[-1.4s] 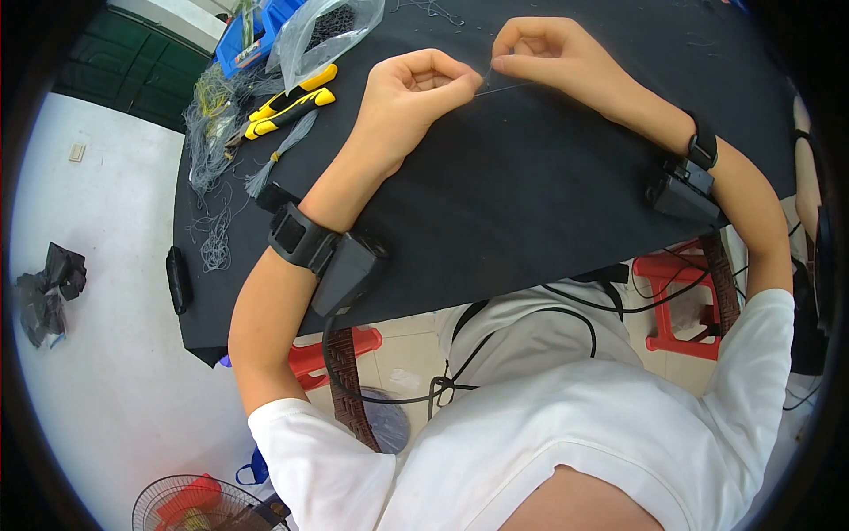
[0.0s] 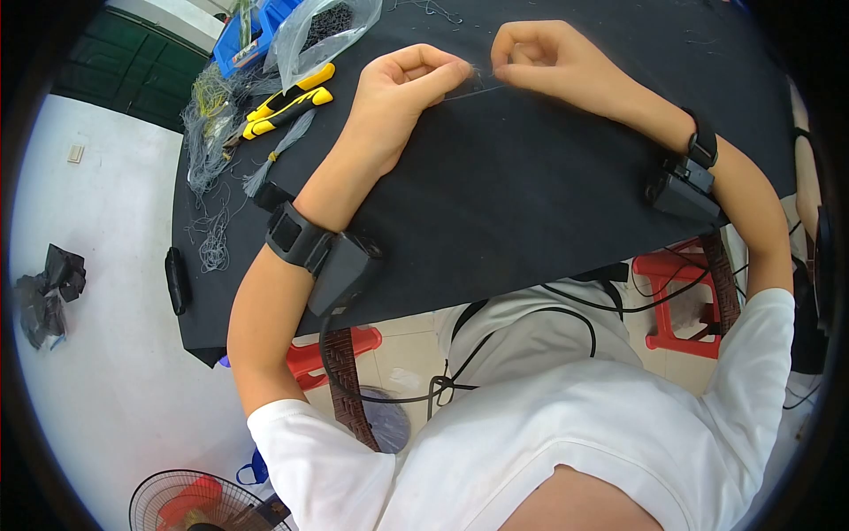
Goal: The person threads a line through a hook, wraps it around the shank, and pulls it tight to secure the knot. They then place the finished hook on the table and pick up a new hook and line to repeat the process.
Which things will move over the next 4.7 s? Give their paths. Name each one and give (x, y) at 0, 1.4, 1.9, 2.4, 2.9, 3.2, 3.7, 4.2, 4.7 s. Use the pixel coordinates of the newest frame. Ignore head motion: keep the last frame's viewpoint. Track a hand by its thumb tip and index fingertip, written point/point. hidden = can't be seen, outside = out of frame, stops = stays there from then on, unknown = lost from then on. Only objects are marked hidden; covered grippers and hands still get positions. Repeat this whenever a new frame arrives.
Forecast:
small metal fishing hook: (474, 70) (472, 72) (484, 85) (486, 88) (480, 73) (486, 89) (485, 83) (483, 79) (488, 85)
left hand: (461, 73)/(466, 71) (463, 74)/(465, 71) (474, 84)/(478, 81) (475, 88)/(476, 85) (470, 77)/(471, 73) (477, 92)/(478, 87) stops
right hand: (504, 76)/(508, 78) (503, 78)/(510, 80) (501, 56)/(507, 60) (506, 75)/(513, 79) (506, 66)/(515, 69) (505, 81)/(519, 84) (505, 69)/(514, 70) (506, 79)/(513, 82) (499, 63)/(505, 65)

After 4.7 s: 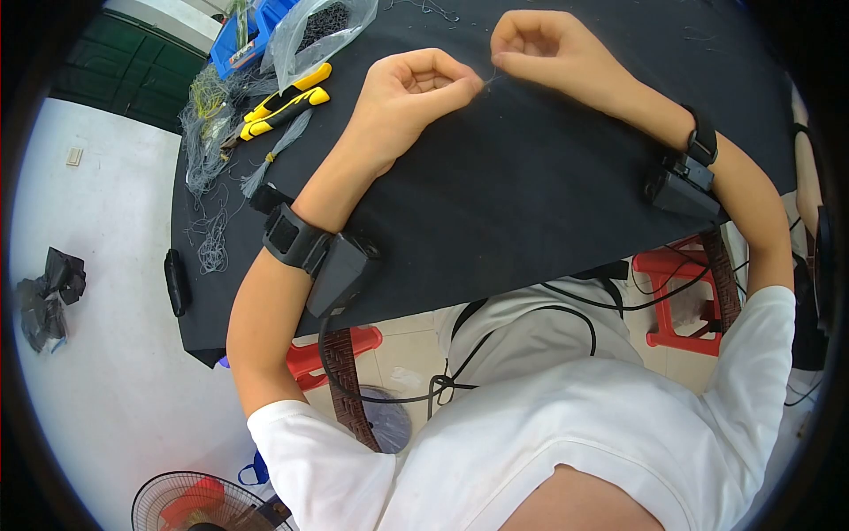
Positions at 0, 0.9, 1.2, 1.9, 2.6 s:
thin grey fishing line: (492, 78) (484, 91) stops
right hand: (497, 61)/(503, 63) (501, 79)/(502, 78) (502, 82)/(506, 81) (504, 88)/(509, 89) (503, 90)/(508, 90)

